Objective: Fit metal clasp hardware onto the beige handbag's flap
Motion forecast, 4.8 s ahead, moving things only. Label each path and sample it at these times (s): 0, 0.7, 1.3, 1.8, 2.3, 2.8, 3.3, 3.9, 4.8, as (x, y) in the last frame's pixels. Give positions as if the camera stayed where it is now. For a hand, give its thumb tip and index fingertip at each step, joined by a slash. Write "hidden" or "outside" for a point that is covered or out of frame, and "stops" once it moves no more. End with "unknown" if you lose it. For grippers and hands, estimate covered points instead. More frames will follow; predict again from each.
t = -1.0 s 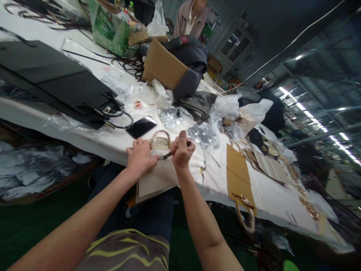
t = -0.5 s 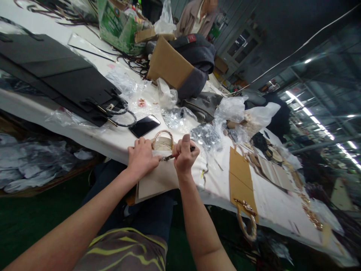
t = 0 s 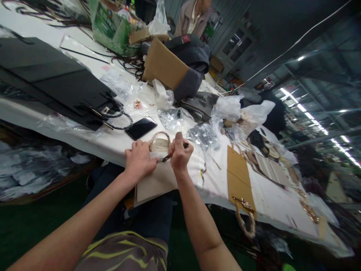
right hand: (182, 132)/(180, 150) (161, 116)/(168, 129) (174, 132)/(174, 149) (188, 131)/(184, 149) (182, 137)/(179, 154) (161, 121)/(164, 134) (182, 134)/(178, 152) (172, 116)/(175, 134) (186, 135)/(180, 153)

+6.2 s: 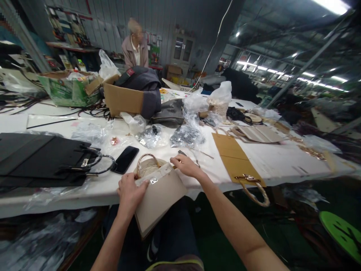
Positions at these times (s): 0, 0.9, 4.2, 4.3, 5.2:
beige handbag: (159, 196) (155, 193) (164, 187) (158, 188) (159, 190)
left hand: (145, 179)/(138, 177) (146, 176)/(139, 173) (146, 177)/(140, 168) (146, 173)/(138, 167) (147, 171)/(139, 166)
right hand: (171, 158)/(174, 163) (167, 170)/(165, 164) unknown

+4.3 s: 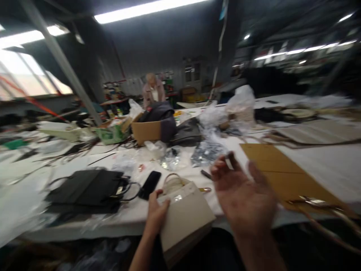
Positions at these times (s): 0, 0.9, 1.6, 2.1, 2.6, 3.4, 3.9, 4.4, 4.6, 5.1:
small silver clasp plate: hidden hidden hidden hidden hidden hidden (203, 161) (190, 191) (190, 193) (190, 198)
left hand: (169, 199)/(163, 192) (171, 197)/(164, 191) (171, 196)/(164, 190) (171, 196)/(165, 190) (170, 196)/(164, 190) (169, 197)/(164, 190) (169, 197)/(164, 191) (170, 198)/(165, 191) (168, 198)/(164, 192) (163, 203)/(162, 198)
right hand: (237, 163)/(223, 155) (199, 188)/(195, 180) (196, 189)/(193, 183) (211, 157)/(206, 157) (209, 164)/(205, 164) (209, 159)/(208, 157) (203, 160)/(202, 159) (187, 194)/(183, 189) (187, 196)/(181, 197) (182, 199)/(177, 198)

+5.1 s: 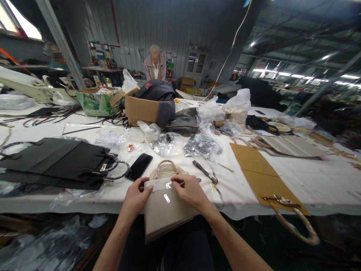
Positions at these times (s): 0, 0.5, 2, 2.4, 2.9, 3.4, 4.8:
small silver clasp plate: (182, 184) (167, 187) (149, 185) stops
left hand: (152, 186)/(149, 181) (150, 188)/(148, 181) (147, 184)/(145, 193) stops
right hand: (173, 185)/(168, 183) (160, 192)/(157, 184) (149, 191)/(151, 188) (150, 188)/(149, 188) (150, 189)/(149, 189) (150, 184)/(146, 182) (150, 191)/(146, 187)

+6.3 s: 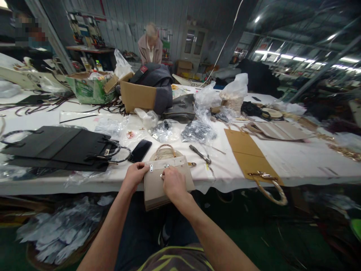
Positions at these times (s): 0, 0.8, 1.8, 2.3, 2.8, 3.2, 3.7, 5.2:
dark metal pliers: (200, 154) (200, 154) (200, 154) (200, 154) (200, 154) (200, 154) (200, 154) (209, 145)
small silver clasp plate: (162, 176) (186, 154) (180, 161) (180, 161) (181, 160) (180, 161) (179, 162) (182, 164)
left hand: (151, 165)/(149, 168) (151, 165)/(147, 163) (178, 163)/(177, 157) stops
right hand: (166, 176)/(163, 177) (188, 156)/(183, 155) (183, 164)/(182, 164) (183, 164)/(182, 164) (184, 161)/(180, 158) (183, 162)/(180, 161) (182, 165)/(180, 161) (203, 143)/(203, 141)

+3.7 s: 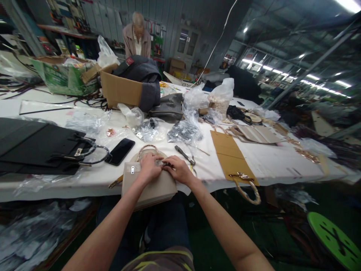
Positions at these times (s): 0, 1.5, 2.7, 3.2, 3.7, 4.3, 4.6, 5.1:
dark metal pliers: (185, 155) (194, 147) (167, 159) stops
right hand: (165, 167)/(162, 164) (188, 144)/(189, 142) (164, 140)/(168, 153) (160, 144)/(165, 158) (161, 144)/(166, 158) (165, 136)/(169, 149) (162, 129)/(168, 143) (161, 140)/(167, 154)

